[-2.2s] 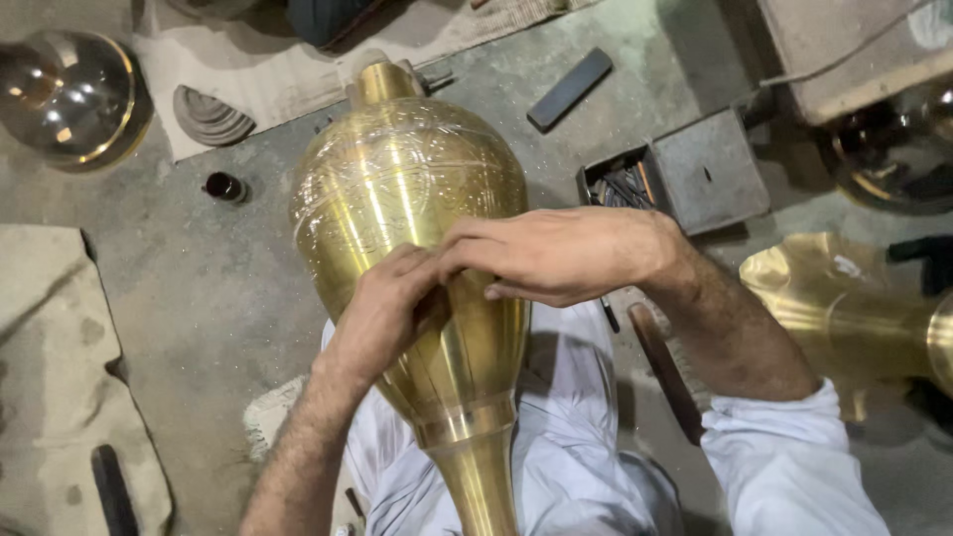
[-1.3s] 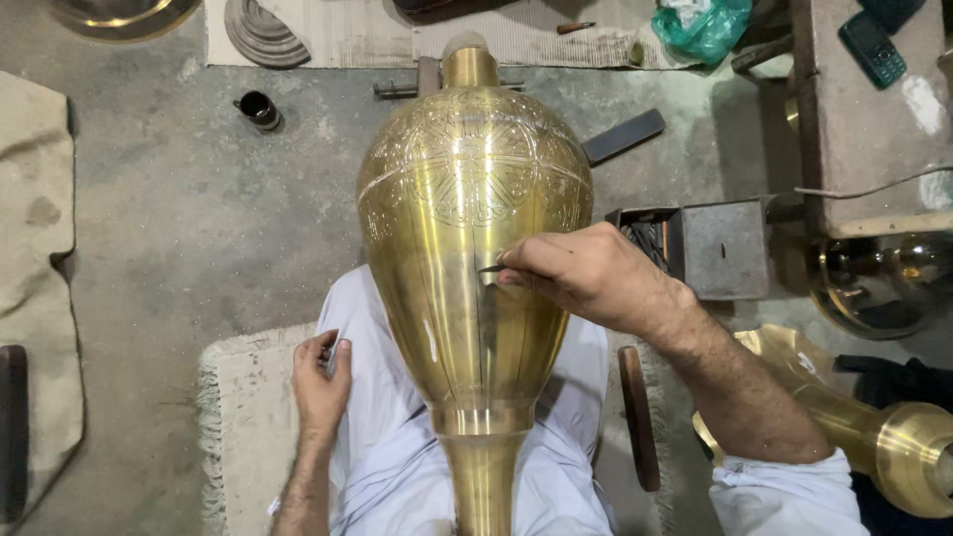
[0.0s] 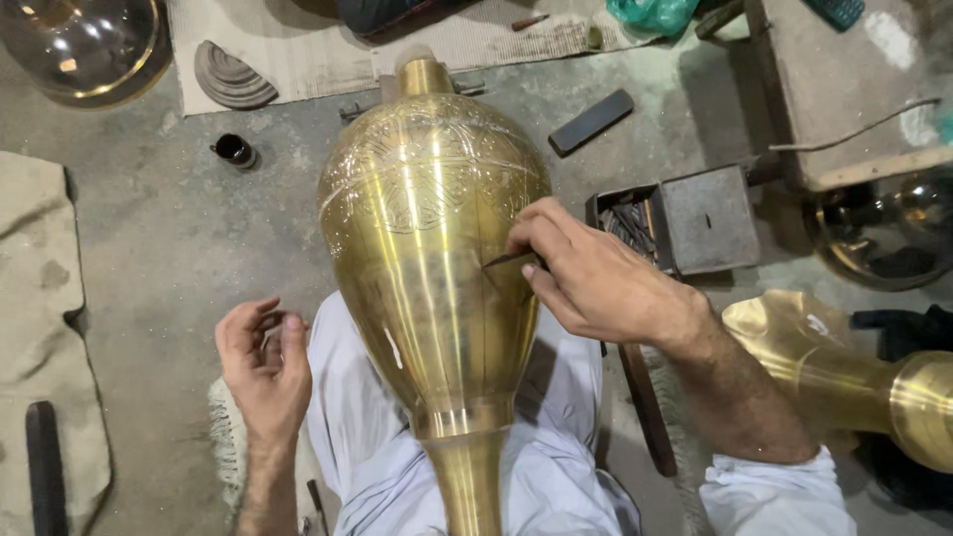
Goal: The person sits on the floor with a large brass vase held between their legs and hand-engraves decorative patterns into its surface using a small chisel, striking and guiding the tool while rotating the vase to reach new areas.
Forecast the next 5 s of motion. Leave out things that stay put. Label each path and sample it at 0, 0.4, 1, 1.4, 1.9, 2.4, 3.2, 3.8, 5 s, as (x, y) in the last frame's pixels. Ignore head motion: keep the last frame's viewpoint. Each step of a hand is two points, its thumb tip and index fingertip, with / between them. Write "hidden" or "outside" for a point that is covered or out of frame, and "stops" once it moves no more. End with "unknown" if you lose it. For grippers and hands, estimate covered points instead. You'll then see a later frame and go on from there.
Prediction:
large engraved brass vase: (442, 268) (443, 267) (467, 258) (533, 217) (553, 201) (542, 211) (559, 214) (564, 226) (557, 230)
dark metal divider compass: (512, 258) (559, 249) (577, 218) (580, 208) (586, 193) (595, 186) (619, 194) (613, 204) (593, 222)
left hand: (292, 319)/(273, 301) (444, 480)/(445, 455) (519, 530)/(491, 464) (452, 430)/(462, 403) (567, 232)/(584, 184) (546, 256)/(567, 189) (548, 246)/(589, 195) (548, 250)/(583, 207) (472, 232)/(470, 196)
right hand: (528, 275)/(516, 245) (573, 257)/(564, 230) (592, 226)/(577, 191) (616, 217)/(574, 184) (623, 196)/(590, 148) (617, 200)/(626, 145) (638, 210)/(642, 152) (633, 220)/(627, 175) (593, 241)/(586, 195)

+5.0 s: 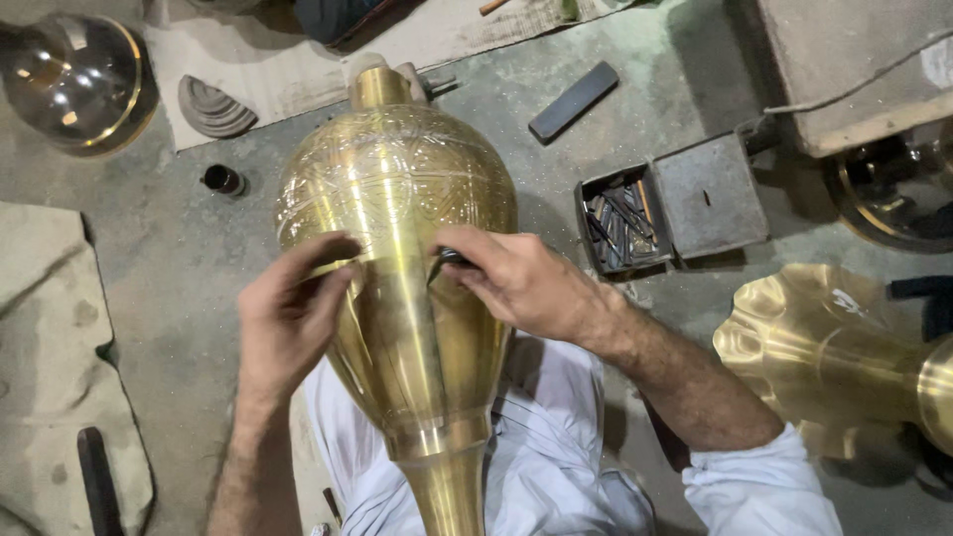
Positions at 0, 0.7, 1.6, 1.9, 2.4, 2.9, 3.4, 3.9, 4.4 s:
dark metal divider compass: (445, 261) (456, 253) (449, 241) (463, 234) (478, 241) (479, 245) (471, 244) (430, 253) (431, 249)
left hand: (352, 273)/(346, 242) (348, 299)/(342, 277) (426, 295)/(435, 244) (419, 289)/(444, 242) (421, 289)/(453, 243) (430, 287)/(455, 247) (421, 289)/(447, 248) (429, 289)/(416, 258) (430, 288)/(420, 255)
right hand: (451, 277)/(432, 238) (457, 266)/(449, 227) (452, 253)/(444, 211) (463, 249)/(458, 211) (482, 254)/(481, 224) (483, 258)/(484, 227) (487, 240)/(469, 219) (447, 232)/(408, 212) (446, 241)/(402, 212)

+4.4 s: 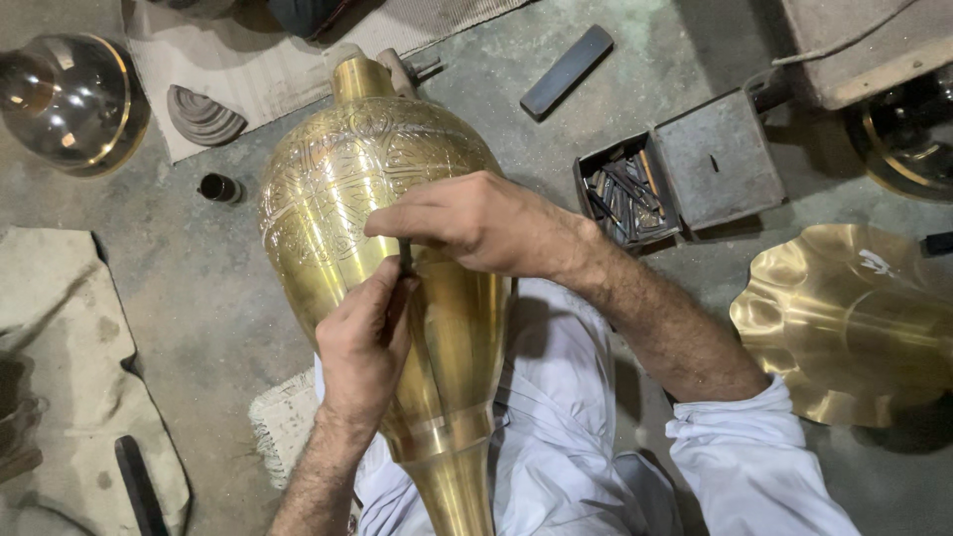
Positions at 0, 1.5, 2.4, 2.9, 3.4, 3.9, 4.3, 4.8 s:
dark metal divider compass: (405, 253) (406, 259) (351, 301) (323, 307) (315, 307) (360, 321) (340, 306) (295, 307)
left hand: (411, 291)/(396, 259) (405, 296)/(397, 261) (306, 264)/(296, 228) (247, 341)/(237, 327) (247, 344)/(237, 330) (237, 346)/(225, 333) (240, 365)/(229, 352) (286, 326)/(276, 303)
right hand: (418, 243)/(365, 220) (425, 230)/(377, 225) (363, 317)/(358, 293) (330, 323)/(323, 303) (322, 323)/(318, 304) (377, 316)/(364, 301) (373, 321)/(361, 314) (344, 265)/(372, 295)

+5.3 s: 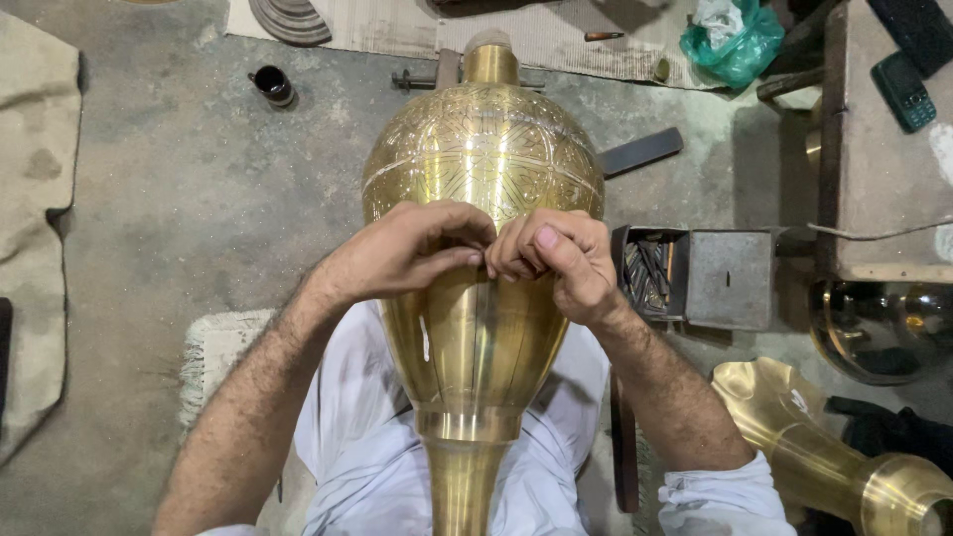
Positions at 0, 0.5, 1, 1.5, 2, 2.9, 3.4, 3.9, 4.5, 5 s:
large engraved brass vase: (479, 265) (478, 263) (479, 265) (485, 272) (510, 283) (536, 287) (539, 287) (533, 287) (505, 275) (499, 272)
dark metal divider compass: (491, 262) (488, 263) (489, 262) (526, 270) (603, 294) (605, 266) (579, 266) (592, 280) hidden hidden
left hand: (478, 263)/(493, 233) (477, 277)/(490, 255) (477, 275)/(487, 252) (450, 258)/(462, 226) (543, 309)/(577, 284) (551, 297)/(576, 264) (548, 290)/(550, 258) (543, 308)/(563, 273) (496, 314)/(522, 295) (531, 306)/(555, 288)
right hand: (547, 231)/(543, 271) (539, 231)/(530, 272) (536, 231)/(524, 270) (605, 272)/(570, 296) (620, 319)/(591, 289) (630, 277)/(635, 240) (623, 261)/(612, 229) (627, 304)/(617, 254) (534, 286)/(535, 194) (605, 347)/(596, 334)

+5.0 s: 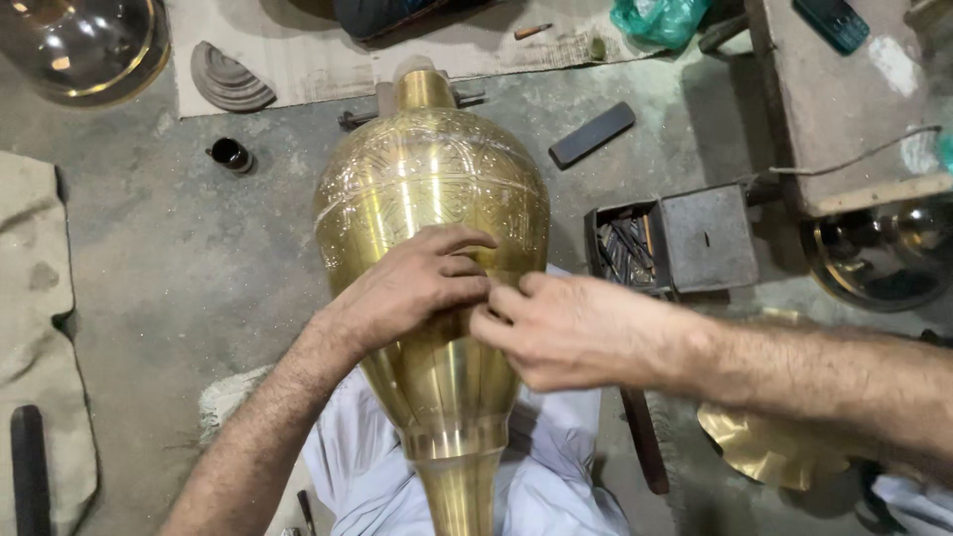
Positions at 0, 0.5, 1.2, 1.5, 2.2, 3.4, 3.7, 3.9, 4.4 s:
large engraved brass vase: (439, 283) (428, 270) (423, 277) (424, 270) (432, 270) (469, 251) stops
dark metal divider compass: hidden hidden (447, 253) (450, 256) (531, 264) (522, 242) (493, 259) (495, 259) hidden
left hand: (476, 309)/(496, 286) (440, 291)/(468, 276) (444, 319)/(438, 296) (476, 300)/(464, 264) (489, 308)/(493, 269) (497, 281)/(505, 251) (485, 289)/(484, 264) (481, 287)/(480, 261) (476, 302)/(479, 277)
right hand: (553, 335)/(542, 324) (471, 310)/(459, 290) (475, 264)/(458, 239) (484, 267)/(460, 242) (526, 296)/(525, 245) (518, 260)/(520, 219) (531, 253)/(508, 232) (527, 248)/(507, 223) (507, 265)/(501, 240)

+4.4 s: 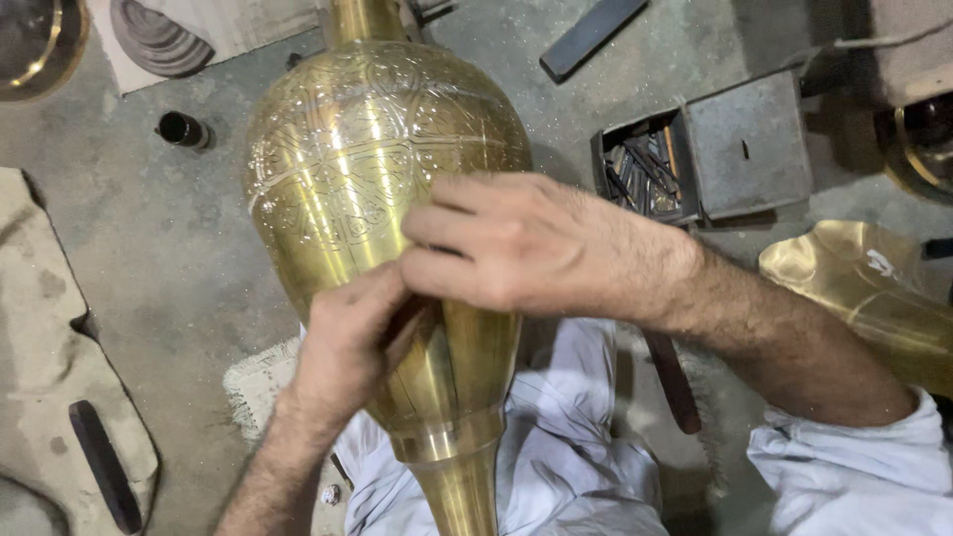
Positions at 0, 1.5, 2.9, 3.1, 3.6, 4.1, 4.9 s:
large engraved brass vase: (405, 246) (362, 256) (384, 247) (384, 247) (367, 256) stops
dark metal divider compass: hidden (435, 256) (447, 253) (446, 253) (397, 238) (393, 235) (433, 257)
left hand: (429, 306)/(425, 277) (425, 283)/(426, 249) (435, 285)/(434, 249) (432, 287)/(433, 251) (427, 288)/(426, 263) (427, 288)/(427, 261) (425, 289)/(428, 255)
right hand: (440, 276)/(421, 249) (456, 247)/(406, 215) (477, 239)/(432, 202) (477, 241)/(433, 206) (418, 262)/(400, 240) (424, 264)/(402, 240) (457, 246)/(410, 214)

